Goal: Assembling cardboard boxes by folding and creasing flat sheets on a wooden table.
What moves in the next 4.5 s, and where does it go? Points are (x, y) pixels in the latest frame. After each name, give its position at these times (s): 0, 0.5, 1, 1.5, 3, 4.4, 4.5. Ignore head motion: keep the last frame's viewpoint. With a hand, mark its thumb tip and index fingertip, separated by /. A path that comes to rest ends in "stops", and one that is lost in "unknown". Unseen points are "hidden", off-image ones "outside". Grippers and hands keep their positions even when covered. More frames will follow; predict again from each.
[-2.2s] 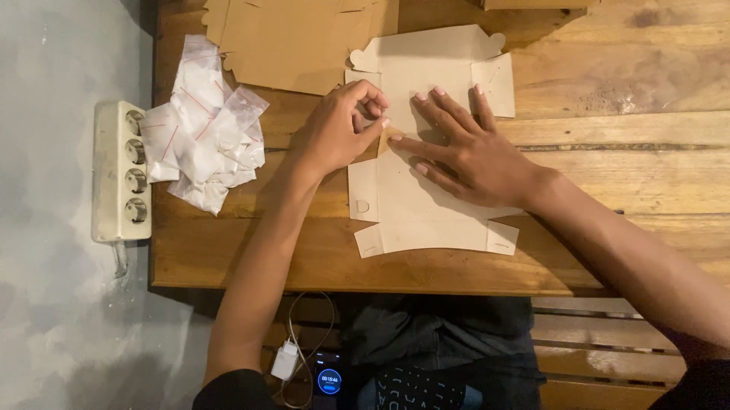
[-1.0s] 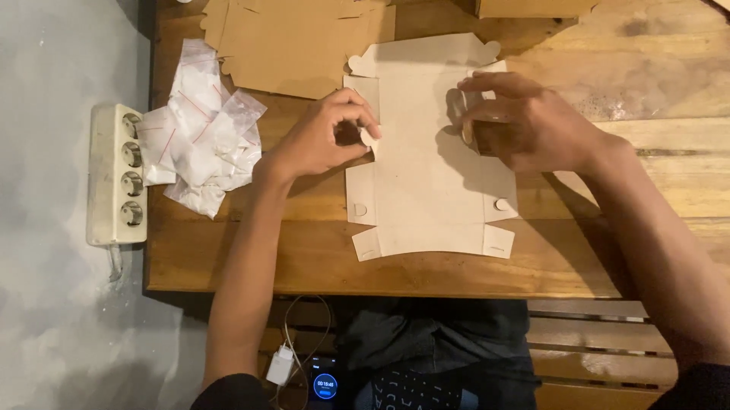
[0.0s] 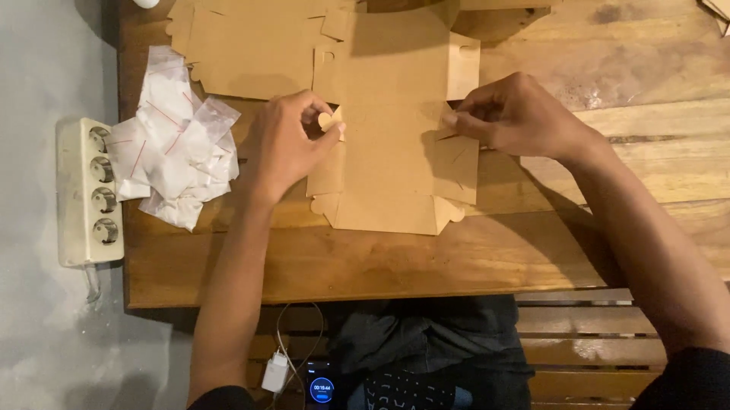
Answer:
die-cut cardboard box blank, brown outside and pale inside: (391, 117) (394, 123) (410, 134) (413, 147) stops
left hand: (341, 128)/(330, 122) (410, 162)/(396, 105) (424, 204)/(427, 147) (418, 221)/(431, 166) (422, 215)/(433, 165) stops
right hand: (445, 120)/(450, 136) (446, 116)/(435, 114) (456, 147)/(454, 119) (445, 185)/(436, 62) (445, 182)/(446, 63) (445, 183)/(443, 63) (435, 188)/(428, 76)

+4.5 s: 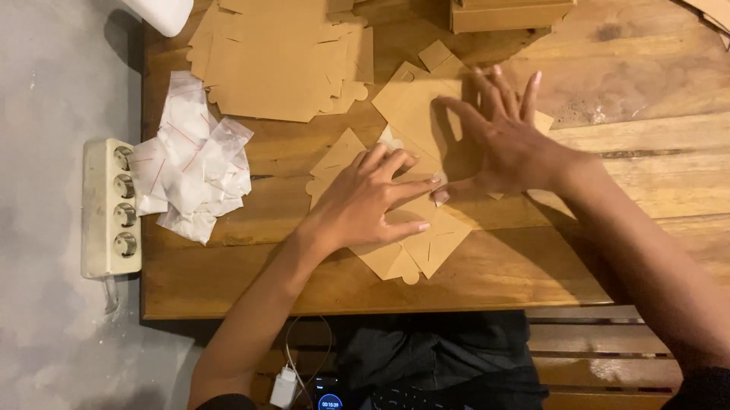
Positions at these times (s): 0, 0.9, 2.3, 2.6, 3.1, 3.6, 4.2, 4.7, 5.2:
die-cut cardboard box blank, brown outside and pale inside: (419, 165) (439, 182) (439, 194) stops
left hand: (426, 227)/(438, 182) (399, 179)/(402, 168) (391, 181)/(389, 160) (389, 180)/(389, 160) (393, 204)/(390, 161) (391, 176)/(388, 161) (393, 201)/(390, 161) (395, 182)/(389, 161) (396, 201)/(390, 162)
right hand: (440, 202)/(431, 95) (454, 202)/(409, 136) (404, 191)/(391, 145) stops

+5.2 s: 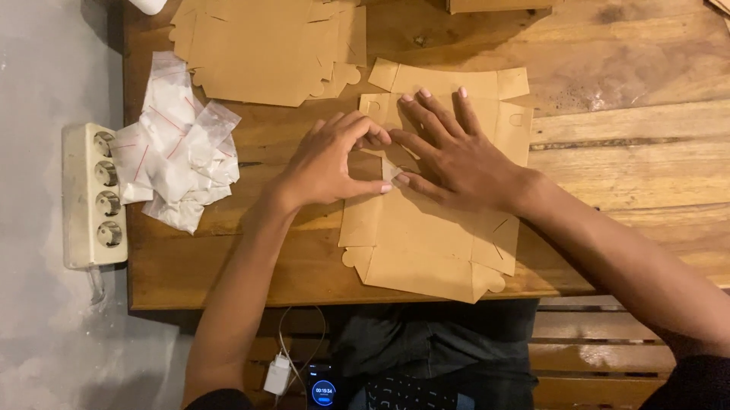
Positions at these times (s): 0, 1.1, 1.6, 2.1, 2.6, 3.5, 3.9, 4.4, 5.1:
die-cut cardboard box blank, brown outside and pale inside: (435, 182) (433, 183) (434, 182) (436, 176) (433, 177) (425, 161) (474, 177) (472, 180) (468, 191)
left hand: (390, 189)/(384, 149) (390, 205)/(387, 153) (357, 182)/(382, 164) (360, 178)/(368, 157) (379, 178)/(363, 163) (441, 267)/(430, 268) (415, 218)/(429, 218) (430, 195)/(448, 168) (439, 205)/(431, 178)
right hand: (399, 179)/(386, 134) (485, 193)/(445, 119) (504, 188)/(463, 105) (518, 150)/(490, 110) (507, 130)/(504, 99) (481, 111)/(460, 122) (509, 85)/(481, 71) (482, 122)/(469, 99) (493, 103)/(491, 98)

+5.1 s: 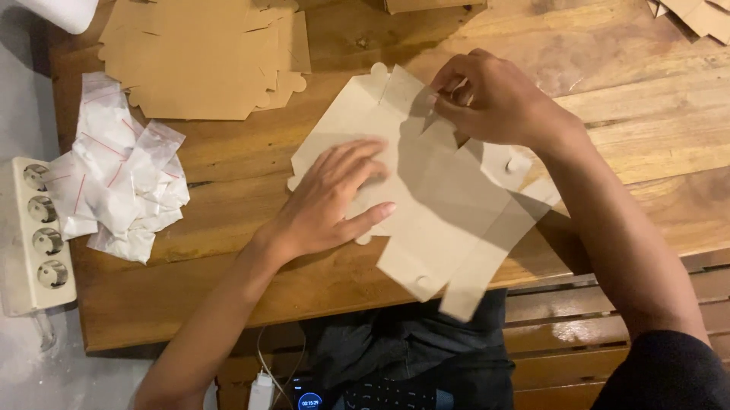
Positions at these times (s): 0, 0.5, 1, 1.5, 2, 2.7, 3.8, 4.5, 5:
die-cut cardboard box blank, brown outside and pale inside: (422, 191) (388, 218) (376, 235) stops
left hand: (392, 210)/(384, 182) (392, 235)/(374, 127) (390, 212)/(398, 178) (394, 211)/(387, 159) (397, 214)/(389, 170) stops
right hand: (436, 102)/(436, 97) (405, 176)/(404, 156) (411, 156)/(393, 81) (402, 166)/(373, 39) (404, 181)/(374, 41) (411, 218)/(351, 88) (403, 179)/(362, 88) (407, 218)/(359, 89) (402, 183)/(365, 90)

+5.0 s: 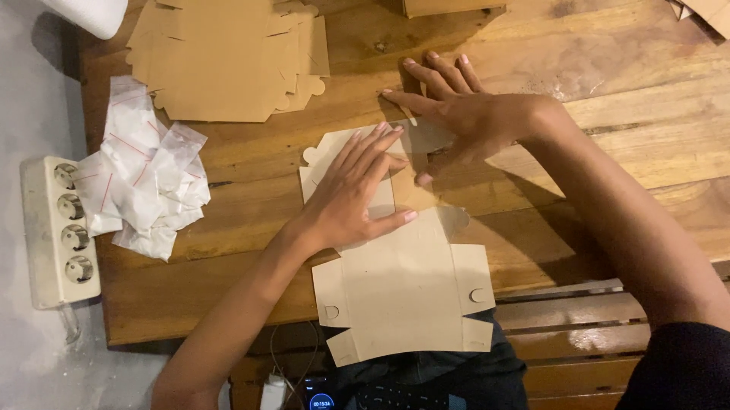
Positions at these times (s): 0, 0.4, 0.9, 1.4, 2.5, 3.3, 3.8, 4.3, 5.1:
die-cut cardboard box blank, brown outside and pale inside: (396, 240) (395, 241) (396, 241) (403, 237) (406, 228) stops
left hand: (415, 216)/(406, 170) (414, 214)/(405, 171) (417, 215)/(406, 168) (326, 184)/(324, 153) (325, 206)/(321, 171) (339, 188)/(331, 153) (350, 217)/(335, 151) (340, 188)/(334, 153) (353, 216)/(337, 154)
right hand: (419, 185)/(384, 92) (421, 160)/(388, 94) (423, 208)/(383, 88) (422, 213)/(380, 88) (385, 153)/(351, 126) (373, 185)/(356, 154) (365, 216)/(357, 150) (363, 215)/(352, 149) (365, 215)/(348, 145)

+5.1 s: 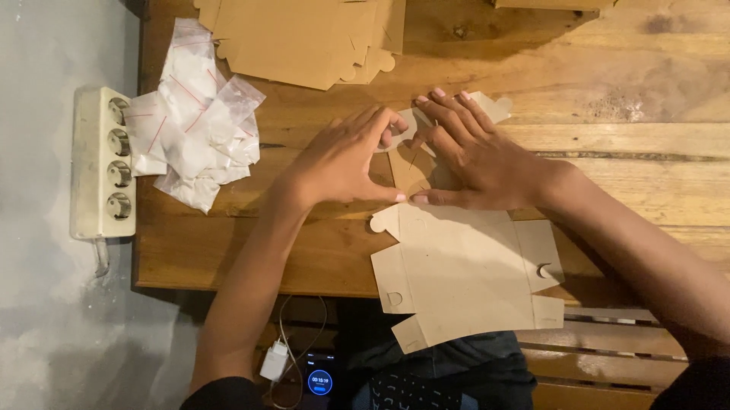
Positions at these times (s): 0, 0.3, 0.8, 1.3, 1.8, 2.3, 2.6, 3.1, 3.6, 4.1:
left hand: (403, 202)/(398, 136) (404, 197)/(401, 134) (394, 176)/(397, 135) (401, 207)/(402, 133) (394, 179)/(396, 134) (398, 191)/(399, 133) (397, 201)/(402, 132) (391, 167)/(399, 131) (395, 195)/(398, 123) (394, 202)/(398, 130)
right hand: (419, 203)/(413, 129) (420, 204)/(415, 126) (416, 206)/(415, 137) (415, 206)/(418, 142) (418, 205)/(417, 140) (415, 206)/(416, 136) (414, 205)/(422, 141) (415, 208)/(414, 135) (441, 176)/(429, 137) (424, 188)/(451, 188)

